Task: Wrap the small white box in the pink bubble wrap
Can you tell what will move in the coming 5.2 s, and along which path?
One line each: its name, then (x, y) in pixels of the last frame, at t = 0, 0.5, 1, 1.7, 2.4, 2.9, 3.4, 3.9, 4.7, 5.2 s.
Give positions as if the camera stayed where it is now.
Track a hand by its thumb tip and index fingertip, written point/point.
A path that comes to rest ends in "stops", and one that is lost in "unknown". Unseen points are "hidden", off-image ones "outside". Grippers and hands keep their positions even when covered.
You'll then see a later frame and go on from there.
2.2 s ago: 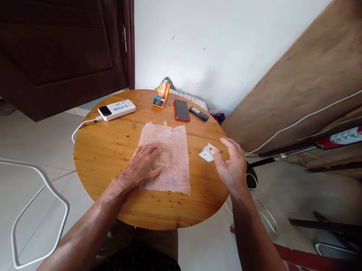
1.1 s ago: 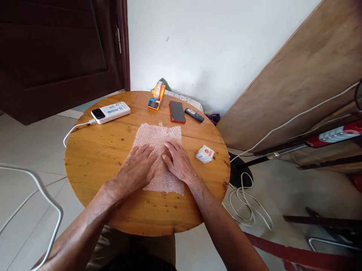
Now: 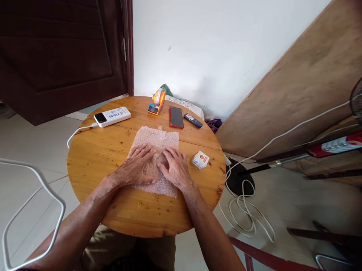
small white box: (200, 160) (200, 160) (200, 160) (200, 160) (200, 160) (199, 158) (144, 155) (157, 152) (153, 156) (152, 156)
pink bubble wrap sheet: (154, 160) (154, 160) (154, 160) (154, 160) (148, 154) (146, 165) (148, 161) (153, 160) stops
right hand: (160, 162)/(161, 153) (169, 157)/(164, 149) (171, 157)/(167, 149) (172, 157)/(169, 149) (185, 158)/(183, 149) (197, 162)/(199, 152) (143, 154)/(144, 151) (156, 158)/(157, 150) (156, 165)/(156, 149) (161, 171)/(160, 155)

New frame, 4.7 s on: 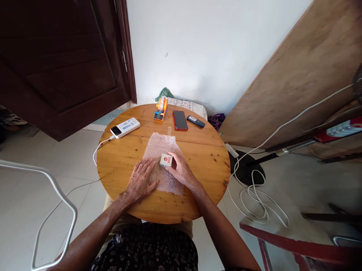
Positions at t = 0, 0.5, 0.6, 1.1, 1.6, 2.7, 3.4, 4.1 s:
pink bubble wrap sheet: (163, 163) (164, 163) (164, 163) (166, 154) stops
left hand: (156, 178)/(157, 162) (148, 185)/(156, 181) (150, 183)/(156, 182) (155, 160)/(157, 162) (162, 158)/(160, 152) (163, 159)/(165, 153) (148, 158)/(149, 152) (151, 159)/(149, 160)
right hand: (168, 167)/(167, 153) (174, 172)/(171, 158) (173, 172)/(171, 157) (176, 171)/(175, 161) (178, 160)/(178, 163) (178, 162)/(172, 159) (166, 166)/(162, 160) (169, 164)/(161, 161)

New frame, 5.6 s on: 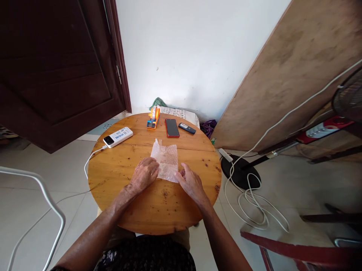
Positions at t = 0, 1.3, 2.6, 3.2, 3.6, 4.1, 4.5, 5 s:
small white box: (162, 171) (162, 171) (162, 171) (162, 171) (162, 171) (162, 171) (157, 173) (157, 178)
pink bubble wrap sheet: (165, 161) (159, 161) (158, 161) (159, 161) (158, 161) (157, 164) (158, 172) (158, 176)
left hand: (156, 168)/(158, 168) (157, 171)/(160, 170) (157, 172)/(159, 162) (157, 172)/(162, 168) (158, 172)/(162, 167) (156, 171)/(156, 164) (155, 173)/(155, 163) (150, 179)/(157, 169)
right hand: (177, 172)/(179, 165) (162, 164)/(164, 154) (169, 163)/(164, 155) (168, 153)/(169, 150) (158, 150)/(159, 150) (158, 157)/(160, 158) (165, 174)/(158, 173) (164, 182)/(155, 176)

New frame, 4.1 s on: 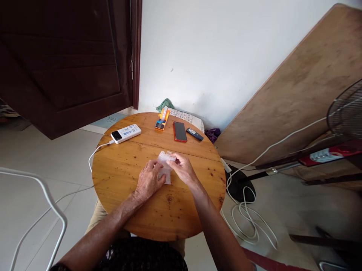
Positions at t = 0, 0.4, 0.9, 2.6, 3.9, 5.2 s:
pink bubble wrap sheet: (165, 167) (165, 175) (164, 180) (164, 173) stops
left hand: (161, 174)/(162, 167) (160, 176)/(162, 165) (155, 182)/(163, 173) (161, 172)/(162, 161) (163, 169)/(158, 155) (160, 167)/(159, 156)
right hand: (167, 161)/(168, 162) (172, 179)/(165, 178) (170, 186)/(161, 179) (165, 158)/(165, 154) (167, 164)/(166, 157) (173, 167)/(168, 165)

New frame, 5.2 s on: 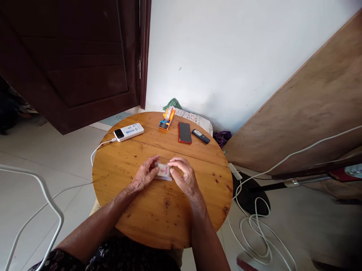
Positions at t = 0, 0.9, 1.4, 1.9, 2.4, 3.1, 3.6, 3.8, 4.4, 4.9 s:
left hand: (159, 168)/(159, 157) (159, 168)/(162, 164) (155, 171)/(154, 155) (156, 169)/(155, 155) (159, 174)/(159, 159) (157, 175)/(160, 160) (155, 174)/(159, 160) (157, 174)/(159, 162) (159, 173)/(159, 165) (160, 173)/(159, 166)
right hand: (172, 169)/(167, 167) (169, 171)/(164, 171) (166, 179)/(163, 158) (165, 177)/(163, 158) (167, 166)/(163, 166) (170, 169)/(167, 165) (166, 173)/(164, 165) (165, 170)/(162, 169) (166, 172)/(165, 164) (170, 165)/(167, 167)

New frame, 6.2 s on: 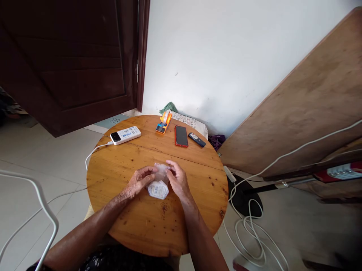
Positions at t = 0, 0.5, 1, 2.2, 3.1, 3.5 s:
small white box: (158, 189) (157, 193) (158, 191) (160, 179) stops
pink bubble wrap sheet: (159, 182) (160, 183) (160, 185) (163, 170) (157, 182) (157, 182)
left hand: (157, 175)/(157, 172) (156, 176)/(160, 172) (154, 173)/(159, 168) (140, 165)/(140, 156) (138, 177)/(141, 174) (156, 193)/(154, 166)
right hand: (166, 169)/(166, 161) (177, 162)/(179, 162) (167, 170)/(166, 174) (184, 165)/(183, 164) (166, 183)/(166, 187) (161, 187)/(158, 173)

